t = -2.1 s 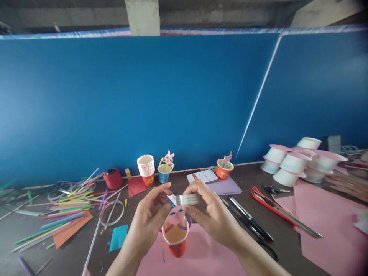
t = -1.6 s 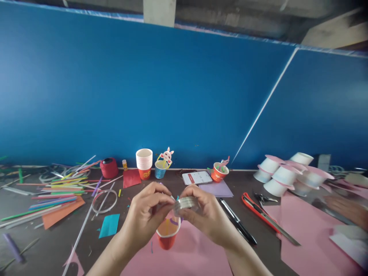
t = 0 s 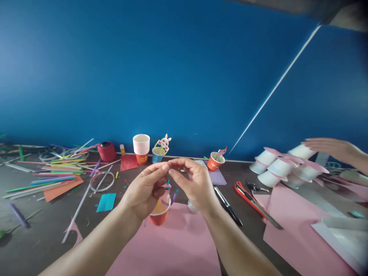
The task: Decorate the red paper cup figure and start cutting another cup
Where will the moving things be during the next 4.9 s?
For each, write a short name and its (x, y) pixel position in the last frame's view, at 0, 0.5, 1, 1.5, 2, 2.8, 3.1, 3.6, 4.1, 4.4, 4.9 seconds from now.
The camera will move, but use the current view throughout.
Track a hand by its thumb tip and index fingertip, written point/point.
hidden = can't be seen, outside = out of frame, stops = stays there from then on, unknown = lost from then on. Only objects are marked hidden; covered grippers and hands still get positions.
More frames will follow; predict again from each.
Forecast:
left hand: (168, 165)/(169, 166) (170, 169)/(172, 162) (174, 190)/(174, 174) (174, 189)/(178, 180) (171, 188)/(176, 181) (171, 189)/(175, 182) (170, 189)/(175, 180) stops
right hand: (171, 169)/(168, 164) (175, 170)/(175, 174) (181, 178)/(179, 181) (175, 186)/(173, 186) (176, 189)/(172, 188) (176, 189)/(172, 188) (176, 189)/(173, 186) (176, 191)/(173, 188) (176, 191)/(175, 188) (176, 191)/(175, 188) (179, 185)/(176, 186)

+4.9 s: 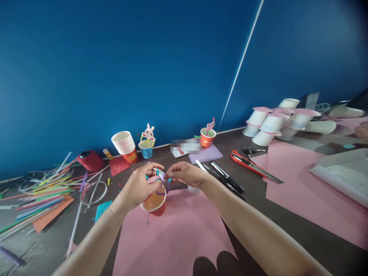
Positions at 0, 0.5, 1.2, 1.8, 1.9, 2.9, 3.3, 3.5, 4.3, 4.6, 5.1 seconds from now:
red paper cup figure with pink face: (154, 200) (154, 200) (154, 199) (154, 193) stops
left hand: (159, 182)/(165, 169) (158, 180)/(163, 168) (157, 181)/(163, 166) (157, 177)/(160, 163) (158, 177)/(160, 162) (160, 172)/(159, 159) stops
right hand: (168, 175)/(166, 177) (169, 182)/(169, 177) (165, 180)/(166, 180) (163, 175)/(162, 176) (164, 174)/(159, 172) (164, 175)/(162, 177) (163, 180)/(161, 179) (165, 177)/(163, 179) (163, 173)/(160, 174) stops

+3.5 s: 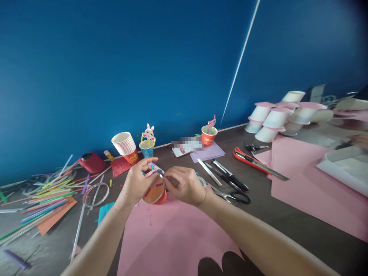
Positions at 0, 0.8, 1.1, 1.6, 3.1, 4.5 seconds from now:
left hand: (159, 172)/(159, 159) (159, 173)/(159, 158) (160, 173)/(160, 158) (160, 173)/(160, 157) (158, 172)/(159, 157) (136, 169)/(135, 156)
right hand: (166, 178)/(164, 179) (164, 173)/(161, 174) (163, 171)/(162, 175) (163, 170)/(162, 173) (162, 171)/(160, 168) (168, 164)/(168, 166)

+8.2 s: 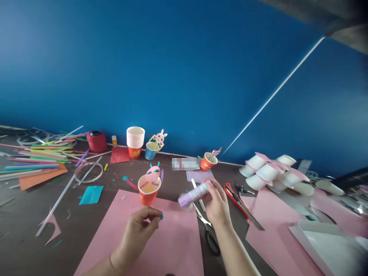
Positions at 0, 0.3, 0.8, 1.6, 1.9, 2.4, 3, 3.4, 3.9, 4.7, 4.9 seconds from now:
purple glue stick: (194, 195) (181, 213) (149, 257) (196, 214) (186, 225) (187, 217) (186, 219) (187, 215) (180, 213) (155, 257) (155, 257)
purple glue stick cap: (184, 201) (163, 219) (146, 231) (148, 229) (148, 229) (147, 228) (149, 226) (148, 226) (147, 223) (146, 233) (145, 233)
small teal paper circle: (162, 217) hidden hidden (167, 223) (163, 221) (166, 221) (165, 222) (165, 221) (164, 220) (155, 205) (155, 206)
left hand: (159, 218)/(161, 217) (157, 213)/(162, 211) (157, 213)/(157, 210) (166, 221)/(167, 219) (165, 220)/(163, 210) (163, 221)/(157, 198) (165, 222)/(160, 199) (164, 219)/(158, 197) (165, 218)/(158, 199) (154, 207)/(153, 207) (154, 209)/(153, 203)
right hand: (206, 183)/(202, 183) (190, 203)/(189, 201) (141, 261)/(138, 248) (191, 211)/(189, 211) (177, 225)/(176, 222) (180, 218)/(179, 216) (176, 217)/(176, 215) (176, 215)/(175, 213) (173, 217)/(172, 216) (148, 269)/(146, 260) (149, 268)/(145, 255)

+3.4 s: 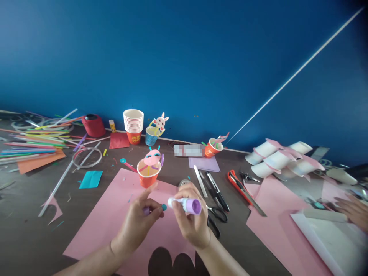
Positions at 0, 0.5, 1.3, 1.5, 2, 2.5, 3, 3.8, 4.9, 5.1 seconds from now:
purple glue stick: (186, 205) (177, 202) (152, 246) (152, 246) (153, 248) (183, 171) (171, 174) stops
purple glue stick cap: (147, 211) (146, 208) (144, 218) (143, 218) (146, 226) (181, 162) (174, 164) stops
small teal paper circle: (164, 207) (163, 205) (154, 191) (153, 192) (159, 201) (151, 189) (149, 191) (161, 192) (162, 179) (169, 159)
left hand: (163, 205)/(158, 183) (163, 204)/(158, 185) (153, 193)/(152, 193) (152, 195)/(152, 189) (157, 202)/(157, 187) (147, 191)/(149, 178) (147, 196)/(151, 190) (153, 193)/(154, 197) (158, 195)/(162, 191) (148, 172)/(151, 157)
right hand: (175, 202)/(174, 200) (172, 204)/(171, 203) (145, 254)/(142, 246) (145, 253)/(141, 241) (146, 263)/(144, 245) (188, 175)/(176, 165) (170, 174)/(164, 172) (166, 190)/(164, 193) (165, 179)/(168, 183) (174, 162)/(174, 164)

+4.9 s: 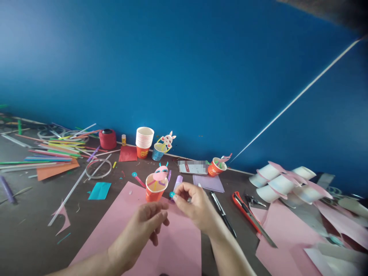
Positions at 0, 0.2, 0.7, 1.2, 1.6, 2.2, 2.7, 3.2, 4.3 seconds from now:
small teal paper circle: (172, 195) (178, 176) hidden hidden hidden hidden hidden (173, 171) (172, 171)
left hand: (168, 210)/(170, 208) (162, 187)/(165, 173) (168, 173)/(176, 158) (168, 172)/(175, 161) (169, 173)/(176, 162) (169, 169)/(177, 160) (168, 170)/(177, 156) (168, 171)/(177, 157) (135, 167)/(136, 158)
right hand: (175, 194)/(177, 199) (182, 178)/(183, 181) (178, 174)/(176, 175) (178, 173)/(175, 172) (177, 174)/(174, 172) (177, 173)/(173, 171) (177, 180)/(174, 177) (173, 175)/(175, 175) (175, 177)/(176, 172)

